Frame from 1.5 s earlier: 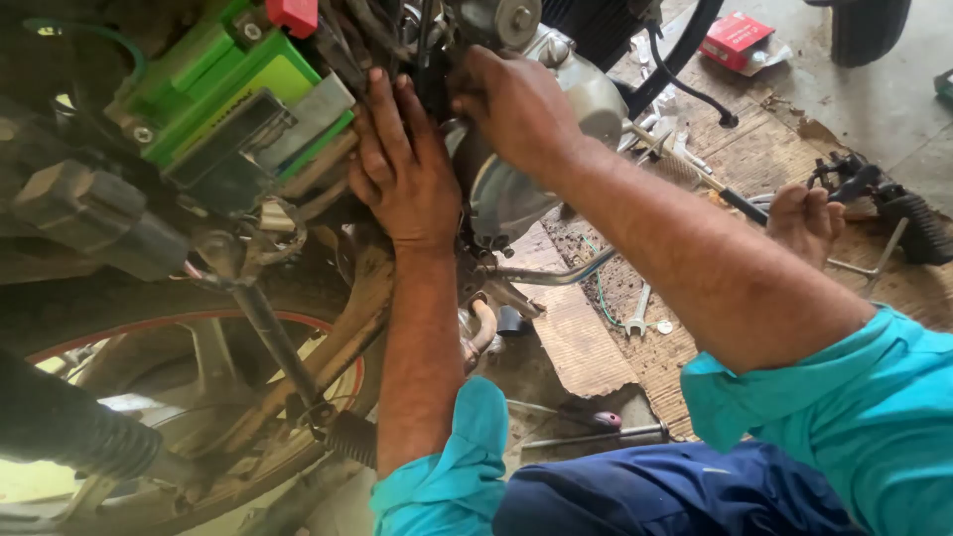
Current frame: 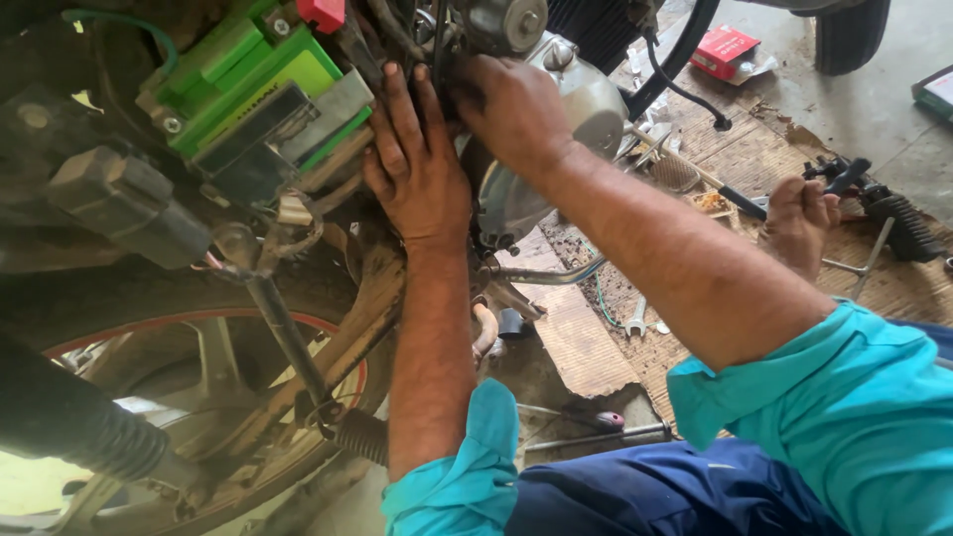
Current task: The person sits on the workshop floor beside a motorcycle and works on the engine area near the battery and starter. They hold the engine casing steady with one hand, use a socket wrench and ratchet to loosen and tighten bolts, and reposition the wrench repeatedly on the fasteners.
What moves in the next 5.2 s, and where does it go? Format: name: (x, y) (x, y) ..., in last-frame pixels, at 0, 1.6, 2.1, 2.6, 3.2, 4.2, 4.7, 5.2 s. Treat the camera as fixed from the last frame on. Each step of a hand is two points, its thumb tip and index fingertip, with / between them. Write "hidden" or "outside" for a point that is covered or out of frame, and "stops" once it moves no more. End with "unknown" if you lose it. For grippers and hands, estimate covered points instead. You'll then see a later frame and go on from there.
left hand: (431, 120)/(412, 72) (435, 124)/(421, 77) (446, 147)/(436, 113) (438, 144)/(433, 118) (450, 111)/(446, 66) (472, 101)/(464, 62) stops

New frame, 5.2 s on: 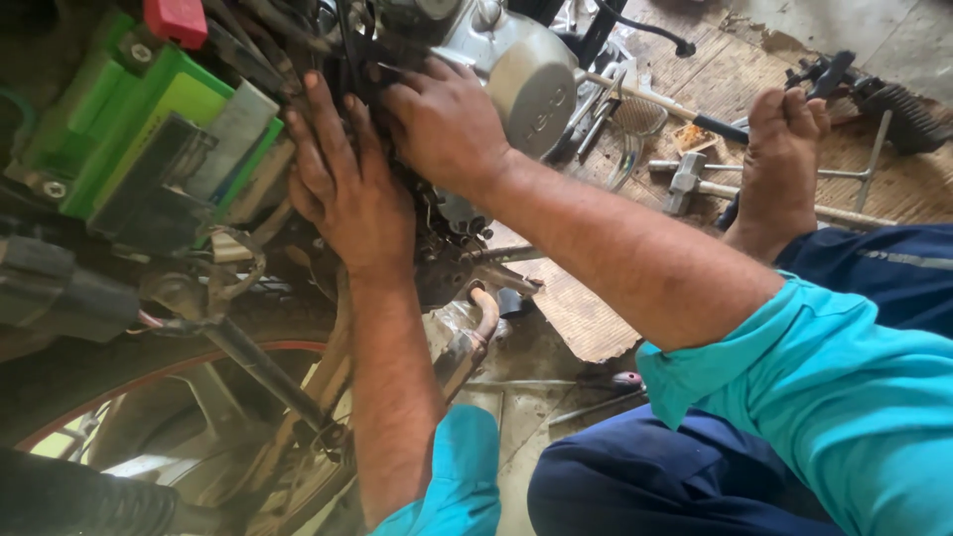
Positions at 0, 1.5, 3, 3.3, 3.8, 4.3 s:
right hand: (392, 112)/(387, 101) (383, 101)/(402, 98) (383, 86)/(393, 68) (380, 90)/(395, 82) (393, 92)/(402, 88) (393, 104)/(397, 83)

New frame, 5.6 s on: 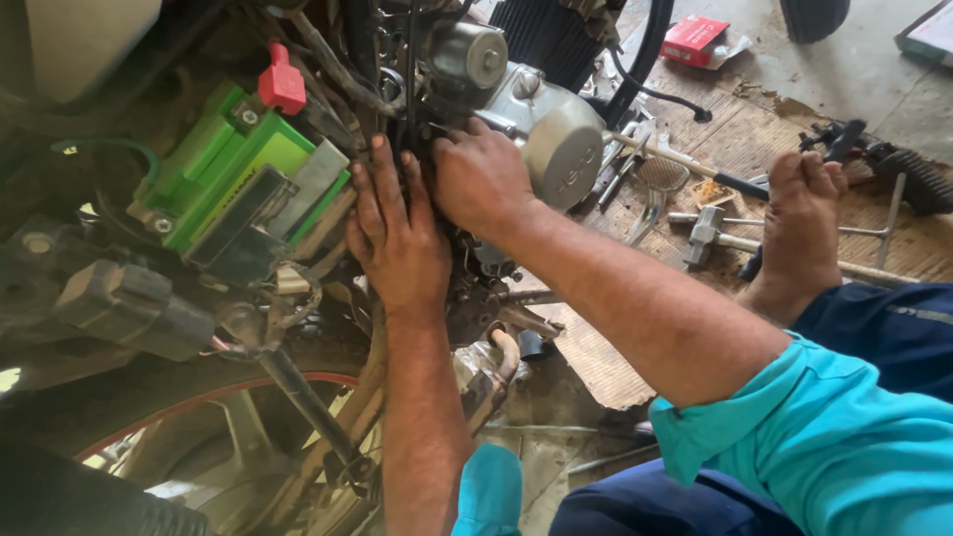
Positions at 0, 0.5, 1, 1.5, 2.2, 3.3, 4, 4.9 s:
long T-handle socket wrench with black grip: (715, 174) (715, 174) (715, 174) (715, 174) (725, 198) (706, 224) stops
left hand: (414, 194)/(405, 155) (412, 194)/(404, 153) (413, 191)/(406, 153) (415, 192)/(405, 152) (409, 204)/(402, 153) (399, 214)/(392, 168) (410, 196)/(395, 161) (420, 199)/(402, 164)
right hand: (438, 169)/(449, 166) (438, 167)/(446, 163) (432, 160)/(450, 165) (444, 164)/(449, 154) (726, 214)/(735, 193) (685, 222)/(696, 231) (694, 221)/(697, 215) (704, 227)/(700, 228)

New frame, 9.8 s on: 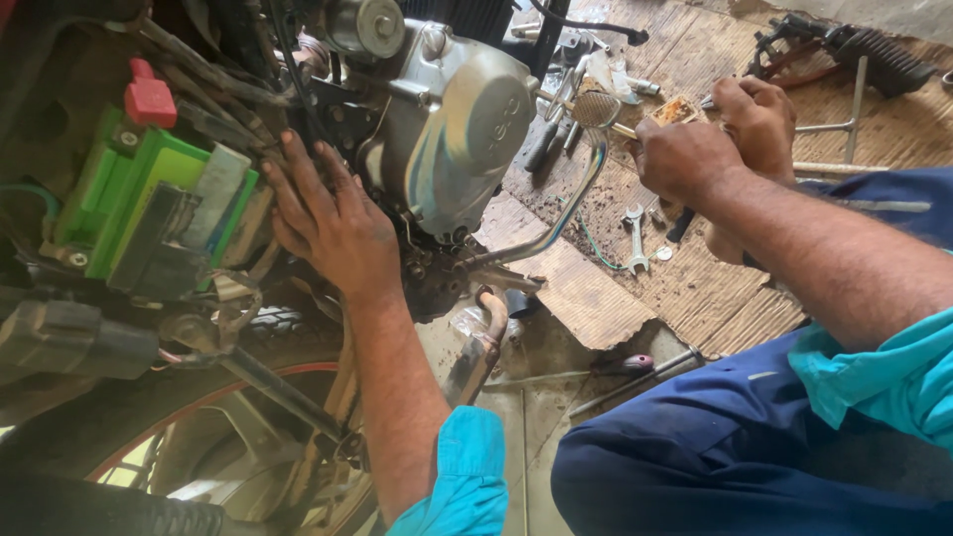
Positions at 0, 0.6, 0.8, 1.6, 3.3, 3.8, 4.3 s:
long T-handle socket wrench with black grip: (649, 141) (648, 142) (647, 143) (674, 144) outside stops
left hand: (349, 175)/(320, 143) (341, 178)/(324, 141) (342, 178)/(324, 140) (364, 199)/(320, 154) unknown
right hand: (654, 147)/(659, 149) (654, 145)/(656, 149) (657, 146)/(657, 149) (688, 187)/(697, 164) outside (677, 167)/(687, 165) (699, 174)/(700, 172)

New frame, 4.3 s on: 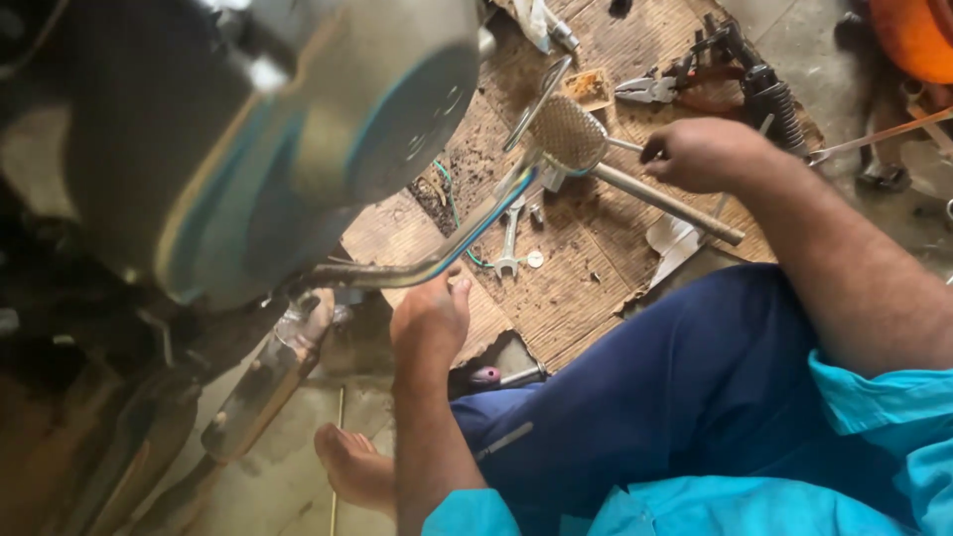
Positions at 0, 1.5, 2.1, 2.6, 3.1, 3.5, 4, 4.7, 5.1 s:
small metal bolt: hidden hidden hidden hidden hidden (545, 247) (568, 224) outside hidden
left hand: (468, 282)/(454, 269) (487, 255)/(471, 242) (395, 199)/(375, 192) (431, 191)/(429, 177) (468, 234)/(466, 225) (533, 248)/(541, 243) (551, 231)/(555, 225) (631, 205)/(594, 211) (633, 199)/(597, 204)
right hand: (651, 168)/(648, 162) (485, 521)/(484, 512) (557, 527)/(540, 512) (582, 463)/(557, 450) (551, 424)/(547, 420) (567, 263)/(567, 255) (583, 242)/(575, 213) unknown

